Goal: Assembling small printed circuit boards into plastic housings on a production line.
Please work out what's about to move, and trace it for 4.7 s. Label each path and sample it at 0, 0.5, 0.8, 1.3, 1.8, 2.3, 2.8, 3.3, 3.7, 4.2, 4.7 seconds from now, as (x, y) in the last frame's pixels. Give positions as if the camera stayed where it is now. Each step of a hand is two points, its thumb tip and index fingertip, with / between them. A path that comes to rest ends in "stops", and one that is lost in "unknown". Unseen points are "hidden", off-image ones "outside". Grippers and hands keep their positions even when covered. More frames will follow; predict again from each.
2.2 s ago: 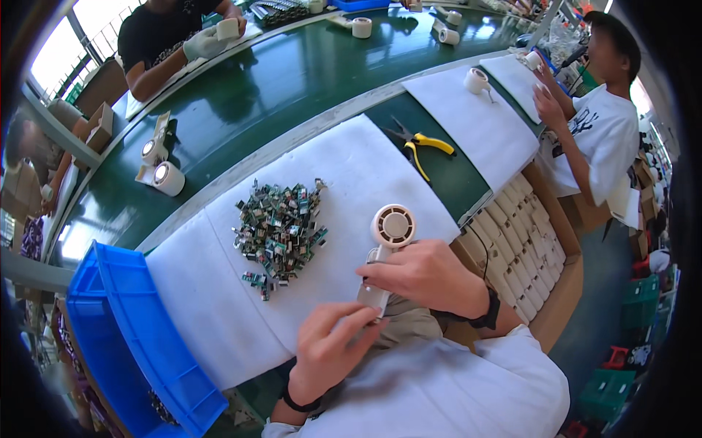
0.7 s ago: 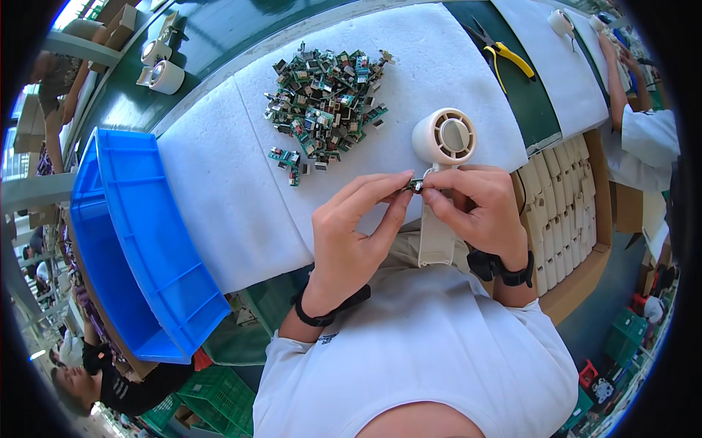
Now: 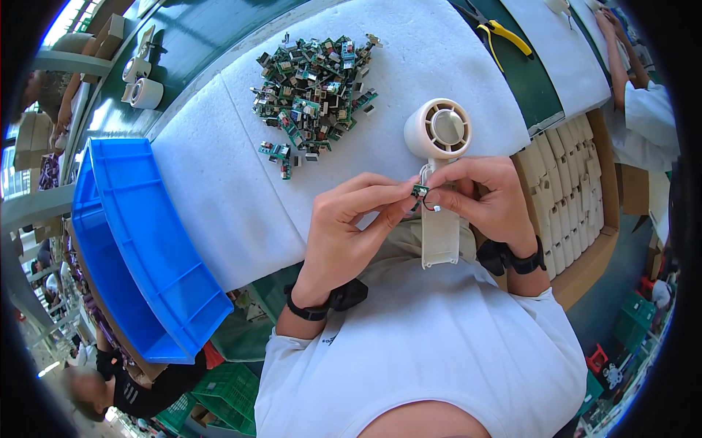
white handheld fan housing: (440, 178) (435, 171) (433, 170) (432, 169) (434, 169) (434, 169) (434, 169) (431, 169) (428, 168) (426, 172) (426, 174)
small green circuit board: (419, 192) (413, 180) (412, 177) (409, 176) (415, 179) (417, 180) (414, 183) (412, 182) (405, 185) (405, 191) (406, 195)
left hand: (398, 207)/(414, 185) (398, 198)/(407, 172) (398, 196)/(404, 166) (399, 194)/(403, 162) (399, 195)/(406, 167) (398, 196)/(407, 168) (396, 197)/(405, 173) (396, 198)/(401, 174) (390, 196)/(395, 174) (391, 200)/(394, 183) (392, 206)/(395, 187)
right hand: (429, 197)/(429, 182) (425, 191)/(426, 172) (417, 201)/(420, 184) (440, 185)/(441, 169) (442, 184)/(437, 175) (439, 179)/(437, 172) (431, 184)/(432, 176) (422, 188)/(423, 179) (419, 190)/(417, 179) (412, 202)/(424, 165) (412, 209)/(425, 174)

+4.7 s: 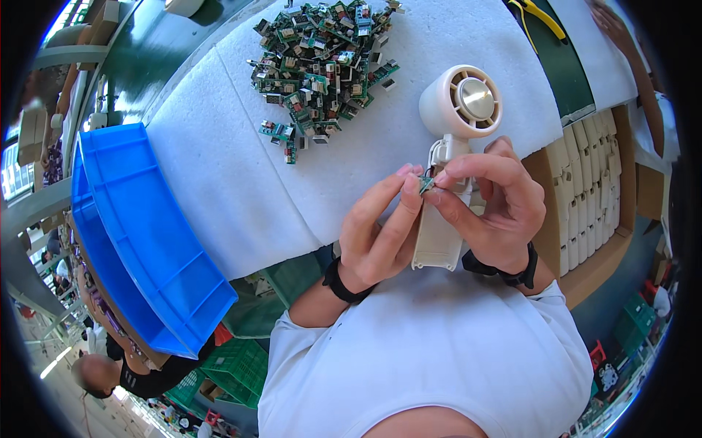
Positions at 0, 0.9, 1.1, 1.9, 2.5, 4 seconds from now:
white handheld fan housing: (450, 162) (454, 167) (456, 167) (482, 123) outside outside
small green circuit board: (426, 184) (435, 191) (432, 194) (456, 145) outside hidden
left hand: (410, 193)/(415, 176) (412, 196)/(422, 182) (413, 198)/(419, 183) (368, 179)/(349, 142) (324, 158)/(306, 141) (329, 175)/(319, 158)
right hand: (431, 200)/(450, 163) (459, 229)/(437, 219) (471, 224)/(440, 226) (489, 231)/(467, 202) outside unknown

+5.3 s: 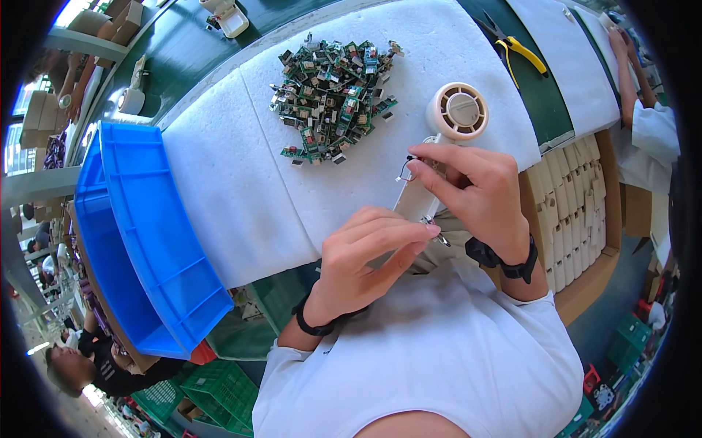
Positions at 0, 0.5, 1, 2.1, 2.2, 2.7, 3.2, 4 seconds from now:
white handheld fan housing: (437, 153) (440, 159) (441, 156) (436, 158) (436, 158) (440, 166) (437, 168) (438, 174)
small green circuit board: (434, 229) (420, 209) (423, 211) (384, 163) (388, 161) (400, 171) (402, 175) (409, 183)
left hand: (412, 244)/(429, 228) (409, 234)/(414, 221) (413, 234)/(421, 221) (385, 176)/(371, 147) (391, 174)/(378, 145) (395, 184)/(396, 156) (394, 192)/(397, 162) (394, 197)/(403, 168)
right hand: (421, 171)/(419, 154) (428, 168)/(426, 157) (439, 175)/(431, 166) (424, 163)/(417, 151) (425, 164)/(417, 151) (431, 179)/(424, 169) (425, 181)/(424, 171) (428, 189)/(429, 173)

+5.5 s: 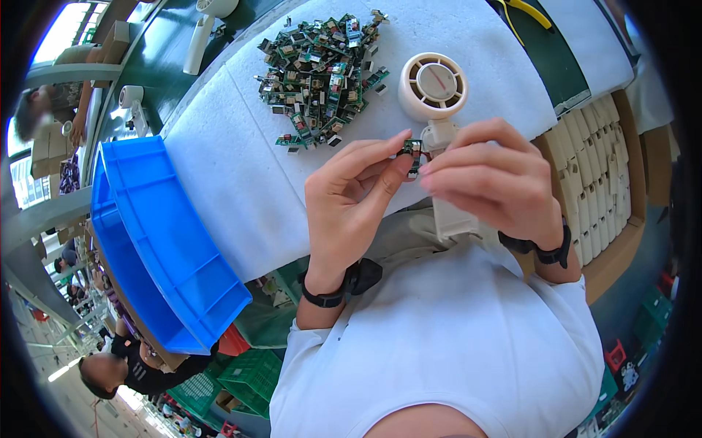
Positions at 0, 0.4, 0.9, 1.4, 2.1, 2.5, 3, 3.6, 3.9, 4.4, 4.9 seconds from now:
white handheld fan housing: (441, 142) (444, 141) (444, 141) (442, 139) (413, 140) outside (173, 24) stops
small green circuit board: (412, 153) (414, 150) (420, 152) (420, 153) (438, 147) outside hidden hidden hidden hidden hidden
white handheld fan housing: hidden hidden hidden hidden outside outside outside outside (448, 66) (466, 112) (467, 108)
small green circuit board: hidden hidden hidden hidden hidden hidden (286, 159) (281, 164) (278, 167) (471, 198) (463, 193)
left hand: (404, 170)/(406, 132) (406, 168)/(406, 132) (404, 168)/(410, 139) (404, 171)/(411, 148) (306, 147)/(270, 119) (325, 154)/(310, 143) (307, 168)/(284, 163) (296, 172)/(270, 168) (289, 170)/(255, 173) (456, 207)/(463, 191) (457, 199)/(463, 183)
right hand: (443, 182)/(433, 170) (450, 159)/(448, 136) (444, 154)/(439, 121) (429, 159)/(440, 135) (461, 87)/(423, 19) outside outside outside (491, 32)/outside (481, 146)/(452, 118) (458, 118)/(451, 100)

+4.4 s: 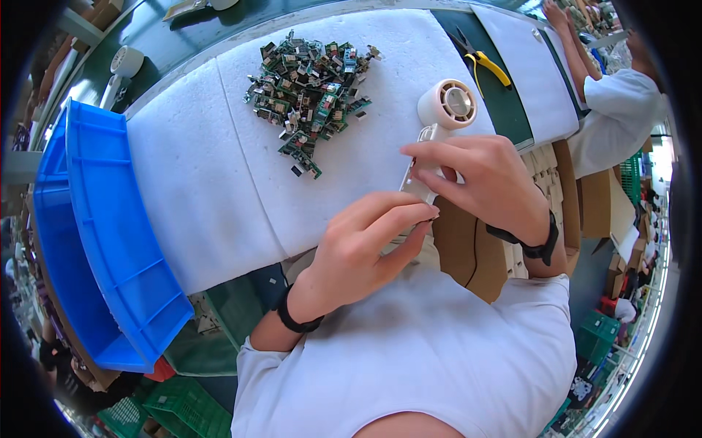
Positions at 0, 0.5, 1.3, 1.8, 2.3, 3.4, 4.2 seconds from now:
white handheld fan housing: (431, 145) (433, 141) (421, 170) (420, 180) (423, 184) (415, 185) (424, 178)
small green circuit board: (431, 217) (422, 214) (394, 172) (393, 183) (409, 184) (403, 181) (410, 182)
left hand: (416, 226)/(427, 209) (415, 220)/(424, 204) (379, 186)/(385, 161) (381, 200)/(401, 176) (395, 205)/(409, 185) (379, 195)/(389, 171) (388, 204)/(404, 182)
right hand: (438, 176)/(417, 149) (422, 150)/(419, 133) (410, 180)/(409, 168) (411, 189)/(408, 176) (414, 194)/(414, 175) (418, 188)/(421, 168) (410, 194)/(439, 170)

